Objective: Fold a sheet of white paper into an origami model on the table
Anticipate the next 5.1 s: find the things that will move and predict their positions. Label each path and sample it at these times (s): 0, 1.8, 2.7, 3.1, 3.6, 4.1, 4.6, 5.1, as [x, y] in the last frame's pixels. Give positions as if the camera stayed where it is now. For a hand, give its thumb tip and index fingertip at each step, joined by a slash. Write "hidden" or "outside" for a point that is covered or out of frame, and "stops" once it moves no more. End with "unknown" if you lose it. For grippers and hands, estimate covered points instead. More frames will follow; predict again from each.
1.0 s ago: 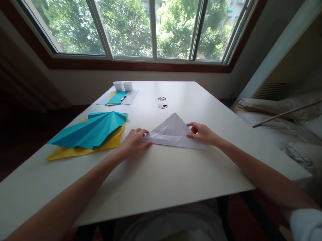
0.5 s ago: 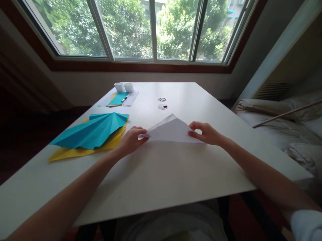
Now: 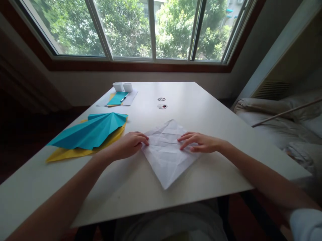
creased white paper sheet: [169, 149] [169, 132] [168, 130] [169, 129] [164, 126] [176, 146] [179, 147] [174, 143]
left hand: [141, 143]/[149, 146] [148, 143]/[148, 146] [145, 140]/[145, 142] [145, 140]/[143, 142] [161, 148]/[161, 146] [160, 147]/[165, 144] [163, 155]/[164, 140] [161, 144]/[156, 133]

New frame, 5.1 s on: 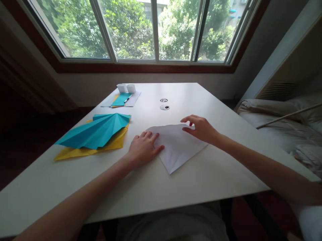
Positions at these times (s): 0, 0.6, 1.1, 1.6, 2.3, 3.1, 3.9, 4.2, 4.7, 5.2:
creased white paper sheet: [176, 144] [175, 135] [177, 137] [179, 138] [176, 142] stops
left hand: [163, 145]/[159, 134] [161, 142]/[156, 136] [147, 132]/[149, 131] [148, 134]/[152, 133] [146, 133]/[151, 133] [163, 156]/[167, 143] [164, 155]/[161, 140] [164, 155]/[160, 140] [164, 151]/[156, 137] [164, 154]/[157, 137]
right hand: [183, 129]/[182, 123] [188, 135]/[191, 133] [190, 133]/[193, 132] [194, 127]/[189, 122] [186, 151]/[181, 153] [184, 158]/[178, 160] [184, 161]/[179, 163] stops

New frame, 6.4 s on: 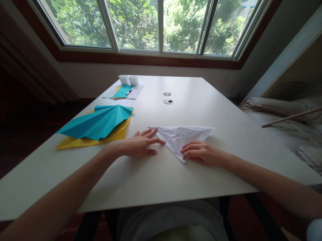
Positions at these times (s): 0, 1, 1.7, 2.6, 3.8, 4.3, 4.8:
left hand: [156, 152]/[164, 143] [158, 152]/[163, 144] [181, 156]/[176, 143] [181, 156]/[178, 143] [182, 157]/[177, 142] [182, 158]/[177, 142] [185, 152]/[179, 132]
right hand: [188, 158]/[184, 160] [192, 164]/[184, 163] [199, 141]/[194, 142] [195, 140]/[184, 137] [204, 137]/[203, 129] [197, 132]/[194, 125] [185, 143]/[182, 130]

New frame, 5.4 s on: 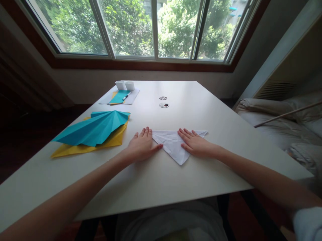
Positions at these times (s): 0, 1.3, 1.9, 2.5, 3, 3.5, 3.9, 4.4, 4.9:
creased white paper sheet: [176, 144] [175, 144] [178, 143] [178, 144] [175, 134] [173, 136] [171, 132] [178, 107] [168, 131]
left hand: [163, 144]/[152, 130] [164, 147]/[157, 133] [156, 147]/[149, 134] [152, 142]/[150, 140] [151, 129]/[147, 131] [158, 139]/[159, 135] [153, 133]/[153, 131] [140, 118]/[153, 128] [151, 131]/[150, 125]
right hand: [181, 145]/[178, 132] [178, 150]/[176, 131] [193, 149]/[187, 127] [192, 126]/[192, 131] [191, 125]/[191, 125] [192, 123]/[192, 123] [191, 125]/[189, 124] [196, 125]/[192, 124] [194, 120]/[187, 118]

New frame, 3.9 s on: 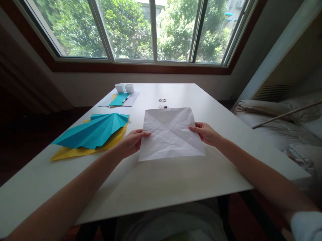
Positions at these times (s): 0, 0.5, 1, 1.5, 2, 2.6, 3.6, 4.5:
creased white paper sheet: [170, 133] [177, 109] [167, 133] [169, 138] [169, 140] [169, 146] [174, 138] [165, 131]
left hand: [152, 135]/[152, 133] [140, 120]/[152, 130] [151, 133]/[150, 127] [152, 132]/[150, 122] [156, 135]/[155, 131] [153, 138]/[153, 135] [128, 113]/[142, 112] [153, 131]/[151, 120]
right hand: [190, 126]/[187, 125] [195, 127]/[191, 126] [193, 121]/[186, 119] [188, 131]/[183, 126] [186, 134]/[183, 128] [192, 131]/[186, 123] [192, 124]/[187, 117] [187, 132]/[184, 124]

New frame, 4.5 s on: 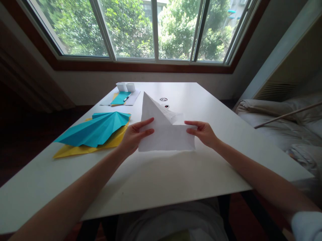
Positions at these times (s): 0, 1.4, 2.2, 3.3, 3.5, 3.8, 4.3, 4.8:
creased white paper sheet: [166, 131] [172, 133] [172, 122] [171, 133] stops
left hand: [154, 131]/[152, 119] [153, 128]/[151, 127] [153, 123]/[152, 126] [155, 127]/[153, 123] unknown
right hand: [188, 131]/[185, 123] [188, 127]/[186, 123] [194, 120]/[195, 119] [193, 125]/[189, 117] [190, 128]/[187, 123] [190, 130]/[187, 122] [189, 128]/[188, 123] [189, 127]/[187, 123]

